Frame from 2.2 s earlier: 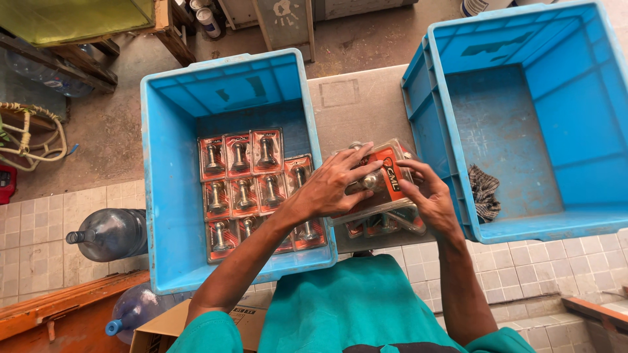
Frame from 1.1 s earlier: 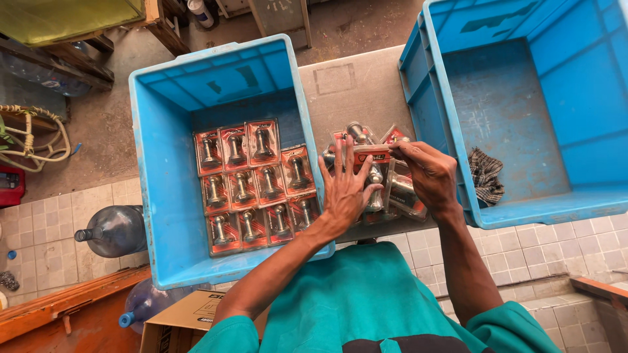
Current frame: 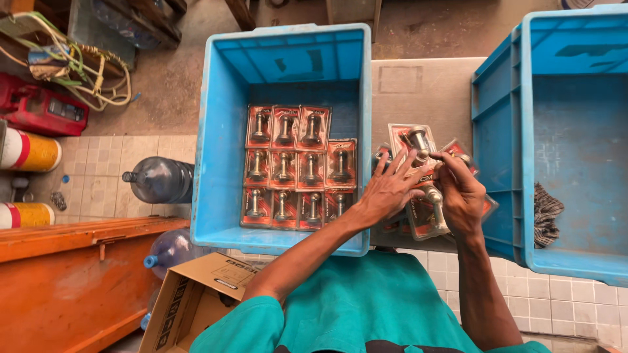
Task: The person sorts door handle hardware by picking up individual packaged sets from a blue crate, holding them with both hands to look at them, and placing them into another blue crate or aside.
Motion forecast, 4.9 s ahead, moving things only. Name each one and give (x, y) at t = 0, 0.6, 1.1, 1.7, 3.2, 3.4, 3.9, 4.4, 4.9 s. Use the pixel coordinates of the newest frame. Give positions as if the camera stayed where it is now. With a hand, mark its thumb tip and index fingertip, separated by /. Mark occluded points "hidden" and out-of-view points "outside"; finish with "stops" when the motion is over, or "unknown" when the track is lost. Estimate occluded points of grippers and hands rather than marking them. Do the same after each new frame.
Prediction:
orange blister pack with metal door hardware: (313, 127) (315, 126) (322, 128) (351, 130) (387, 170) (385, 172) (406, 173) (421, 185) (419, 177)
thin metal pin tool: hidden (345, 124) (350, 128) (404, 131) (432, 155) (429, 156) hidden hidden hidden
left hand: (425, 194)/(430, 166) (324, 133)/(316, 115) (327, 132)/(318, 116) (355, 131)/(355, 99) (396, 158)/(411, 138) (393, 160)/(408, 139) (407, 182)/(416, 141) (420, 195)/(437, 164) (422, 191)/(440, 158)
right hand: (441, 166)/(432, 156) (358, 129)/(355, 125) (354, 131)/(353, 130) (411, 136)/(410, 130) (442, 162)/(436, 157) (438, 163)/(432, 158) (433, 169)/(429, 162) (448, 179)/(441, 170) (454, 173)/(457, 158)

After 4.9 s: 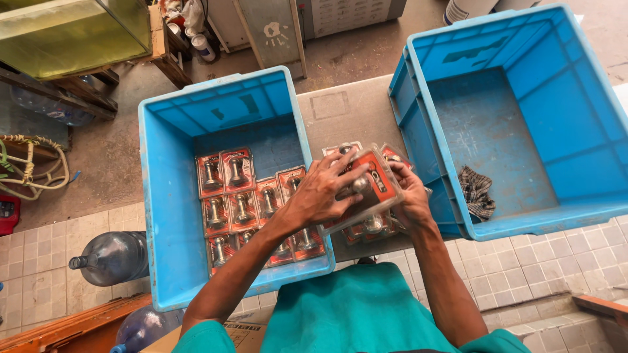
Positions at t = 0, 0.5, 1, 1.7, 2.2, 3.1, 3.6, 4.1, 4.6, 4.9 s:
orange blister pack with metal door hardware: (362, 188) (367, 190) (370, 181) (389, 178) (374, 174) stops
orange blister pack with metal door hardware: (237, 170) (237, 170) (237, 170) (237, 170) (237, 170) (244, 171) (244, 156) (328, 156) (362, 163) (354, 163)
thin metal pin tool: hidden hidden hidden hidden hidden (275, 175) (291, 157) hidden hidden hidden
left hand: (360, 199)/(366, 167) (364, 200)/(371, 167) (359, 194)/(390, 180) (374, 196)/(389, 178) (366, 201)/(362, 176) (266, 176)/(242, 156) (260, 175)/(243, 145) (334, 187)/(343, 156) (357, 193)/(390, 169) (356, 177)/(380, 164)
right hand: (384, 178)/(384, 164) (388, 185)/(383, 164) (389, 194)/(385, 189) (377, 194)/(370, 192) (355, 174)/(345, 170) (287, 177)/(278, 174) (299, 162)/(295, 160) (369, 171)/(364, 164) (385, 170)/(381, 161) (376, 171)/(375, 164)

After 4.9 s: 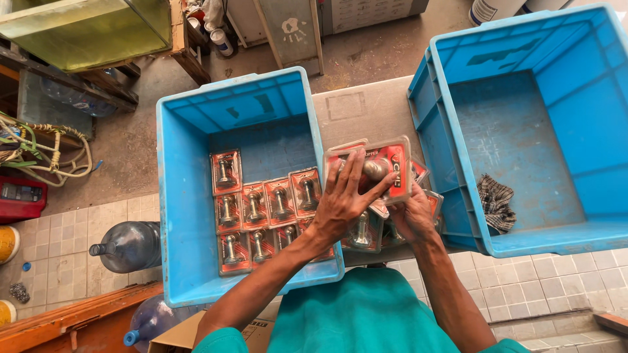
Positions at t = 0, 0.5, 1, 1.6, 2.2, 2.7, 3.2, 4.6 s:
orange blister pack with metal door hardware: (368, 173) (335, 171) (330, 171) (329, 174) (333, 183) (336, 185) (337, 186) (338, 181)
left hand: (369, 188)/(396, 176) (329, 181)/(356, 171) (322, 184)/(340, 168) (323, 192)/(338, 174) (329, 194)/(356, 185) (326, 196)/(354, 185) (328, 199)/(357, 190) (330, 191)/(353, 181)
right hand: (391, 182)/(390, 174) (378, 188)/(373, 181) (375, 191)/(364, 183) (369, 191)/(359, 185) (370, 188)/(368, 183) (371, 188)/(368, 186) (368, 190)/(366, 186) (367, 187)/(360, 183)

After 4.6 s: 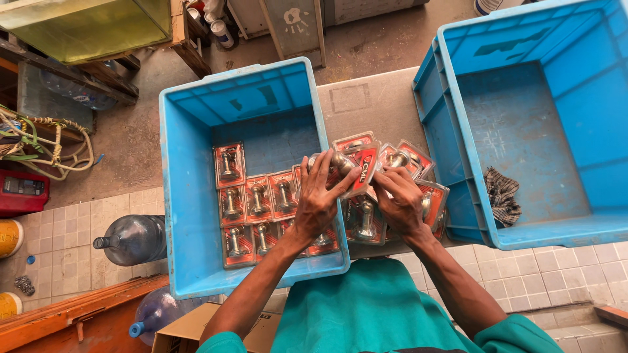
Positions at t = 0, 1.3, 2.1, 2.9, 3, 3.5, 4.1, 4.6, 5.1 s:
orange blister pack with metal door hardware: (344, 171) (330, 175) (332, 174) (335, 174) (335, 173) (344, 181) (357, 173) (374, 163) (370, 161)
left hand: (336, 182)/(360, 171) (327, 186)/(353, 178) (337, 188)/(358, 180) (339, 183)/(361, 176) (340, 183)/(363, 178) (352, 191)/(371, 185) (352, 185)/(381, 187) (386, 196)/(398, 179) (385, 189)/(391, 176)
right hand: (373, 178)/(366, 174) (365, 185)/(364, 168) (357, 179)/(358, 171) (382, 181)/(382, 160) (375, 178)/(371, 163) (370, 181)/(370, 176) (401, 171)/(396, 170) (408, 161)/(402, 159) (390, 169)/(382, 166)

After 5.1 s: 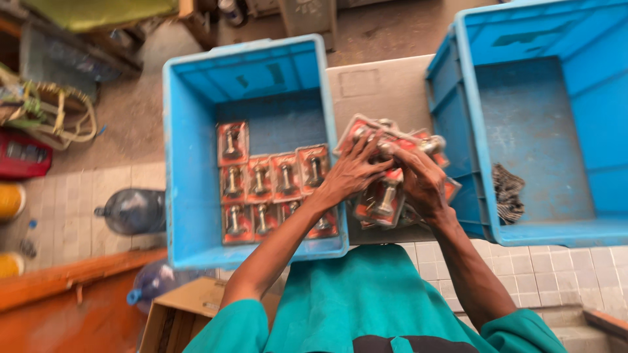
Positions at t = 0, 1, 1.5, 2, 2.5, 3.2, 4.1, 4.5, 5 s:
orange blister pack with metal door hardware: (233, 142) (226, 140) (232, 135) (257, 127) (381, 151) (375, 164) (385, 169) (393, 165) (397, 162)
left hand: (389, 175)/(396, 162) (258, 151)/(241, 131) (257, 149)/(251, 128) (291, 150)/(279, 122) (373, 167)/(374, 158) (365, 177)/(376, 157) (386, 172)/(403, 161) (393, 168)/(414, 158) (387, 167)/(403, 152)
right hand: (396, 152)/(389, 148) (338, 156)/(332, 155) (325, 165)/(316, 162) (333, 147)/(327, 142) (408, 166)/(402, 161) (407, 171)/(401, 167) (411, 172)/(407, 163) (418, 172)/(417, 160) (412, 168)/(411, 158)

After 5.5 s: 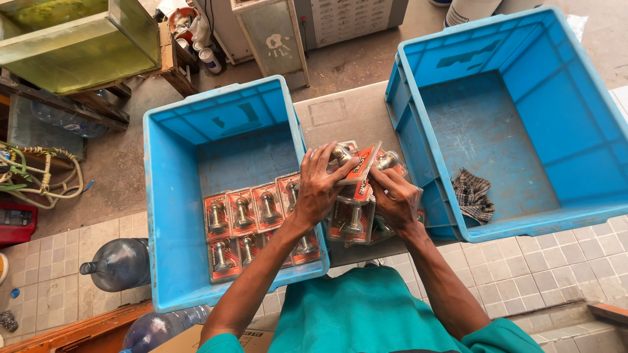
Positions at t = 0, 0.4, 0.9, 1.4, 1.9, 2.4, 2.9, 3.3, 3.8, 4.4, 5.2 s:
orange blister pack with metal door hardware: (351, 164) (350, 169) (350, 174) (354, 175) (354, 181) (355, 201) (368, 209) (376, 210) (377, 211) (379, 207) (375, 199)
left hand: (350, 179)/(358, 161) (350, 180)/(364, 166) (356, 177)/(378, 172) (361, 183)/(381, 175) (372, 191)/(383, 178) (372, 205)/(383, 186) (383, 224)/(390, 198) (380, 211)/(389, 187) (370, 198)/(370, 175) (380, 204)/(368, 172) (374, 184)/(381, 182)
right hand: (370, 173)/(365, 168) (376, 174)/(369, 166) (381, 180)/(379, 173) (401, 183)/(406, 167) (381, 180)/(385, 170) (387, 178)/(378, 174) (389, 172)/(383, 170) (389, 176)/(384, 172) (380, 177)/(372, 175) stops

